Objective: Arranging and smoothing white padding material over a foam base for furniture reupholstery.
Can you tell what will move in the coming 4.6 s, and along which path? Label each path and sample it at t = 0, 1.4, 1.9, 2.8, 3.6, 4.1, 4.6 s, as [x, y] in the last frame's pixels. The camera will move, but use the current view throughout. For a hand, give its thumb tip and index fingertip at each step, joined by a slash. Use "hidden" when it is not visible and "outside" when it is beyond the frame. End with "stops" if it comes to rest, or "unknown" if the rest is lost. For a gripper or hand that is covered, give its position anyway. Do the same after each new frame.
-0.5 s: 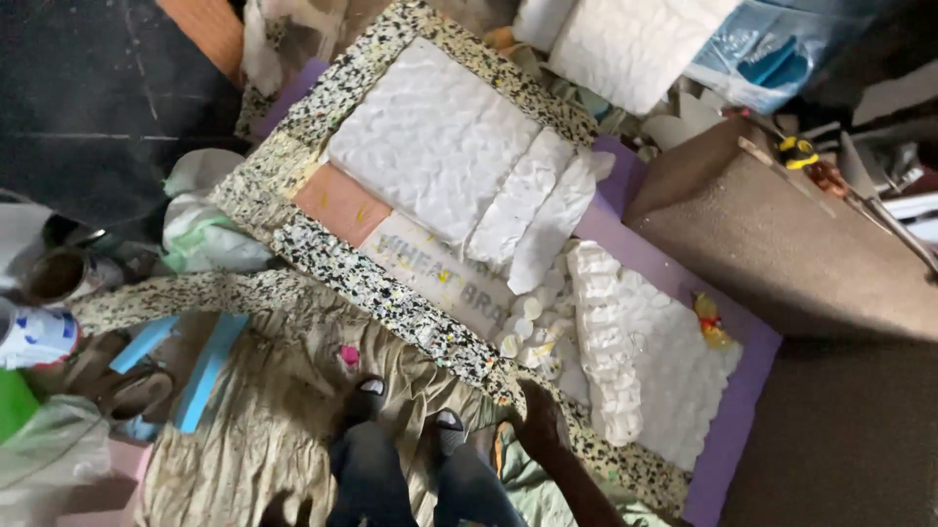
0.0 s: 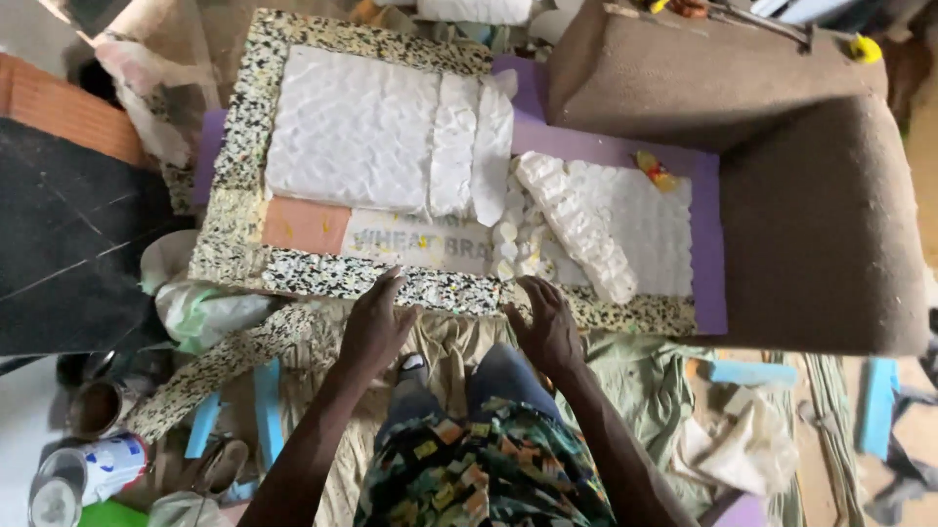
white square pocket-spring pad: hidden outside outside outside outside [611, 504] [542, 345]
left hand: [413, 310]/[403, 280] [510, 422]/[525, 390] [552, 514]/[572, 485] outside outside [550, 403]/[538, 399] [400, 276]/[396, 290]
right hand: [507, 309]/[515, 280] [552, 522]/[582, 516] outside outside outside unknown

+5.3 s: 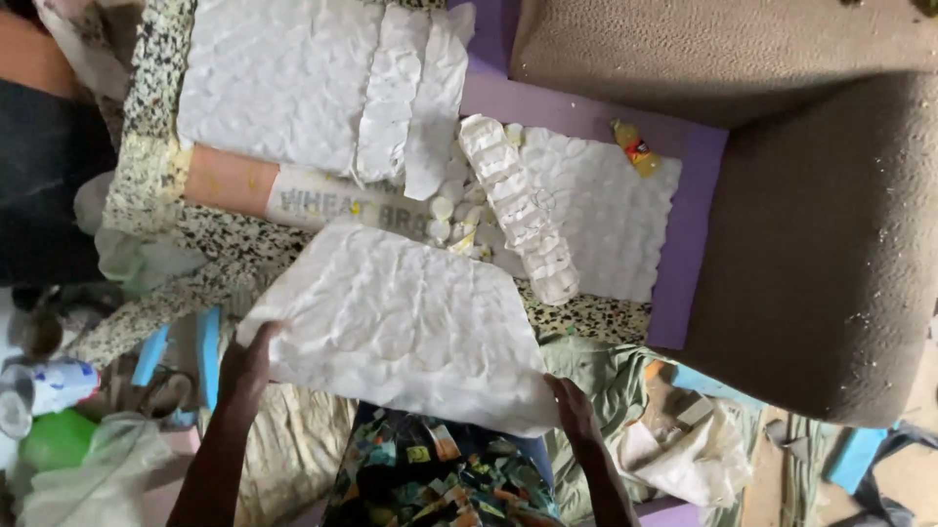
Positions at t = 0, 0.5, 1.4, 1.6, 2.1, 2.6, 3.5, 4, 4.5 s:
white square pocket-spring pad: [399, 325] [386, 325] [597, 293] [641, 317] [597, 332] [586, 298] [562, 279] [579, 290] [592, 297]
orange-handled scissors: hidden hidden hidden hidden outside outside outside [667, 252] [614, 285]
left hand: [277, 325]/[270, 329] [272, 304]/[261, 320] [474, 308]/[471, 309] [521, 320]/[516, 324] [531, 310]/[448, 336] [509, 285]/[443, 303] [495, 288]/[434, 305] [507, 265]/[451, 277] [523, 237]/[451, 239]
right hand: [556, 382]/[544, 385] [513, 369]/[538, 391] [760, 378]/[758, 391] [817, 397]/[815, 410] [710, 350]/[721, 352] [698, 204]/[699, 205] outside [652, 272]/[652, 251] [601, 353]/[606, 292]

